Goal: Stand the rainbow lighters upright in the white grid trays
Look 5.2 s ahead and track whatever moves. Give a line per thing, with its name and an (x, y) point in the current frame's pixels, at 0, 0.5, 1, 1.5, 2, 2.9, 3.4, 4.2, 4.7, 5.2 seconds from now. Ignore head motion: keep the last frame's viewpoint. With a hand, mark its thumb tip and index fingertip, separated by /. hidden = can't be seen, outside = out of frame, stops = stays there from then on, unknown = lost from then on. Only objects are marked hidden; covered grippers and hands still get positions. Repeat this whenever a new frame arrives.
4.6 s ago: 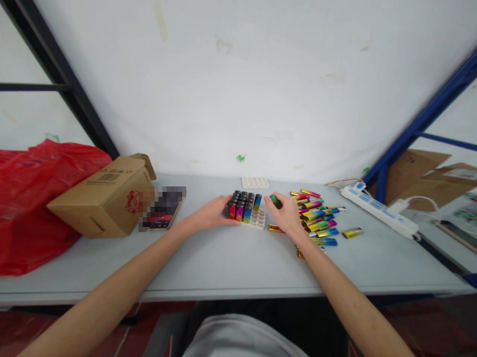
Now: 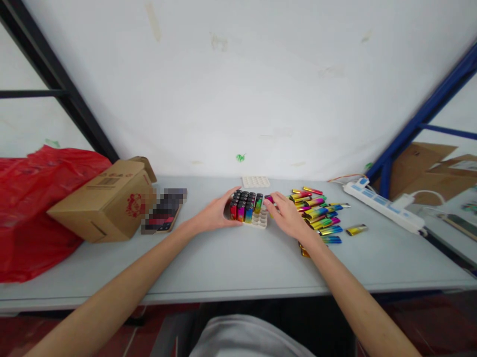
magenta and gold lighter: (270, 199) (261, 209) (258, 205) (258, 205) (258, 205) (258, 205) (258, 205) hidden hidden hidden
gold metallic lighter: hidden hidden hidden (302, 198) (285, 183) (276, 197) (273, 198) (257, 209) stops
green and gold lighter: hidden hidden hidden hidden hidden hidden hidden hidden (284, 205) (283, 191)
right hand: (265, 200)/(270, 209) (258, 209)/(264, 212) (277, 199)/(277, 203) (302, 203)/(295, 200) (291, 186)/(288, 185) (270, 197)/(280, 210) (268, 198)/(273, 208) (271, 201)/(270, 203) (279, 209)/(278, 208) (282, 183)/(277, 186)

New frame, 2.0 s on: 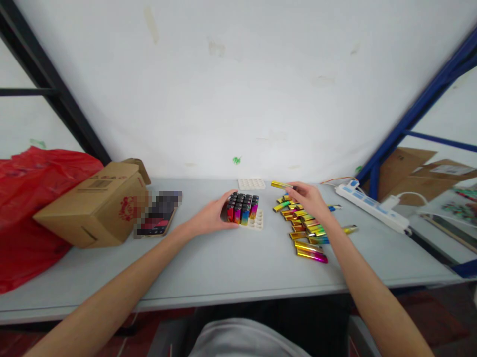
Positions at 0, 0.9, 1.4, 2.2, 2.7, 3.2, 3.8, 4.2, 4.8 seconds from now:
gold metallic lighter: (281, 185) (273, 200) (269, 200) (254, 211) stops
green and gold lighter: hidden hidden hidden hidden (280, 207) (279, 193) (275, 200) (276, 198) (275, 204)
right hand: (287, 189)/(284, 187) (266, 200)/(276, 212) (265, 200)/(270, 210) (268, 203)/(266, 205) (275, 211)/(274, 210) (278, 186)/(273, 189) (268, 196)/(272, 204) (267, 194)/(273, 210) (266, 200)/(273, 214)

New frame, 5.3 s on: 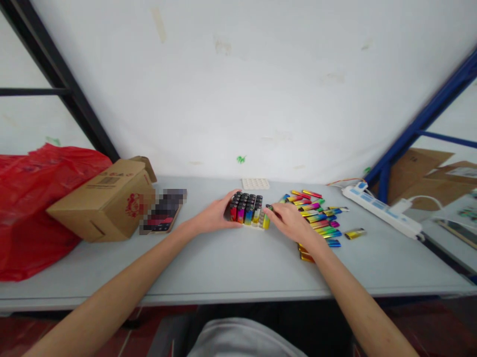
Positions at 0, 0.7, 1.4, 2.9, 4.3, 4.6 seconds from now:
green and gold lighter: (268, 217) (257, 217) stops
magenta and gold lighter: (308, 258) (308, 258) (312, 216) (278, 200) (266, 205) (266, 205)
right hand: (265, 210)/(274, 221) (288, 230)/(291, 233) (309, 218)/(306, 215) (275, 189)/(267, 204) (300, 231)/(299, 231) (324, 256)/(317, 250)

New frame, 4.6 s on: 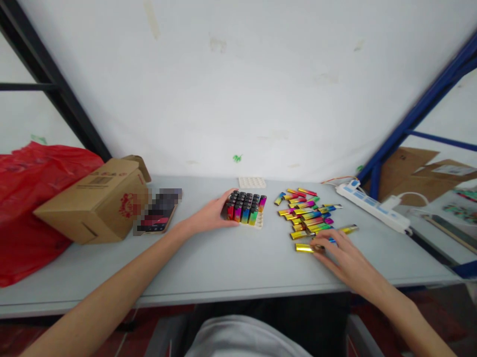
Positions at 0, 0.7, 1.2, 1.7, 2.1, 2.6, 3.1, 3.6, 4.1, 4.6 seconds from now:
gold metallic lighter: (309, 248) (281, 190) (278, 200) (274, 205) (264, 209) stops
gold metallic lighter: hidden hidden hidden hidden hidden (302, 235) (297, 229) (285, 203) (284, 198) (281, 203)
right hand: (318, 252)/(312, 246) (275, 185)/(276, 197) (270, 198)/(278, 213) (270, 199)/(272, 209) (263, 206)/(266, 212) (297, 229)/(293, 227) (299, 234)/(294, 229) (283, 193)/(286, 202) (281, 189)/(281, 211) (279, 195)/(282, 212)

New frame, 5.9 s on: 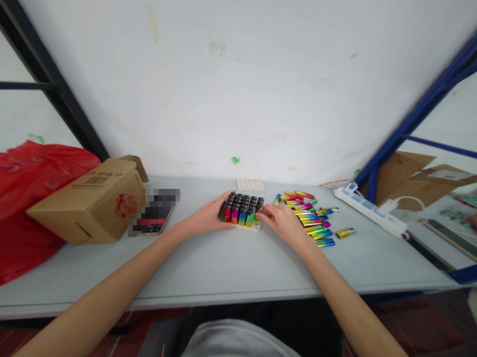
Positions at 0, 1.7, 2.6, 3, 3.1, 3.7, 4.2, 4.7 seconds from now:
magenta and gold lighter: hidden (279, 203) (278, 205) (268, 216) (264, 216) (258, 215) stops
blue and gold lighter: hidden hidden hidden hidden hidden hidden (320, 216) (304, 194)
right hand: (257, 214)/(263, 220) (266, 198)/(276, 213) (269, 200)/(272, 213) (261, 210)/(269, 222) (260, 210)/(267, 221) (299, 216)/(296, 215) (311, 217)/(311, 215) (307, 184)/(304, 187)

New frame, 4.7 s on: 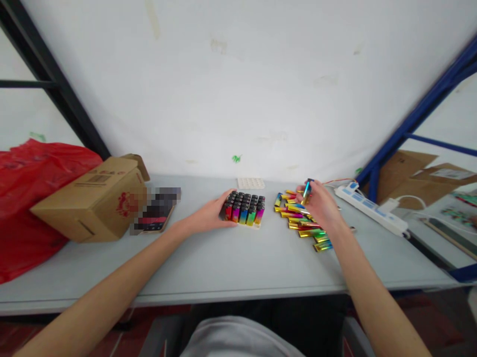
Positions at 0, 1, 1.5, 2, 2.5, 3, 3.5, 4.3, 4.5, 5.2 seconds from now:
white grid tray with lighters: (244, 220) (244, 220) (244, 220) (244, 220) (244, 220) (242, 219) (241, 196) (253, 199) stops
empty white grid tray: (250, 182) (250, 182) (250, 182) (250, 182) (250, 182) (248, 183) (263, 215) (262, 221) stops
blue and gold lighter: (306, 192) (281, 212) (268, 219) (260, 218) (256, 217) (266, 192) (266, 192) (266, 192) (266, 192) hidden
rainbow metallic lighter: hidden hidden hidden hidden hidden hidden hidden (300, 197) (296, 189) (273, 198)
left hand: (237, 225)/(236, 190) (238, 225)/(236, 190) (237, 225)/(237, 190) (237, 225)/(236, 190) (237, 225)/(236, 191) (237, 224)/(236, 190) (240, 202)/(232, 175) (243, 210)/(232, 189) (246, 236)/(240, 210) (256, 235)/(252, 213)
right hand: (309, 183)/(305, 186) (270, 207)/(277, 220) (264, 215)/(270, 222) (258, 218)/(268, 225) (254, 222)/(268, 229) (258, 190)/(255, 188) (276, 222)/(273, 224) (299, 201)/(296, 197) (288, 190)/(288, 190) (261, 191)/(268, 206)

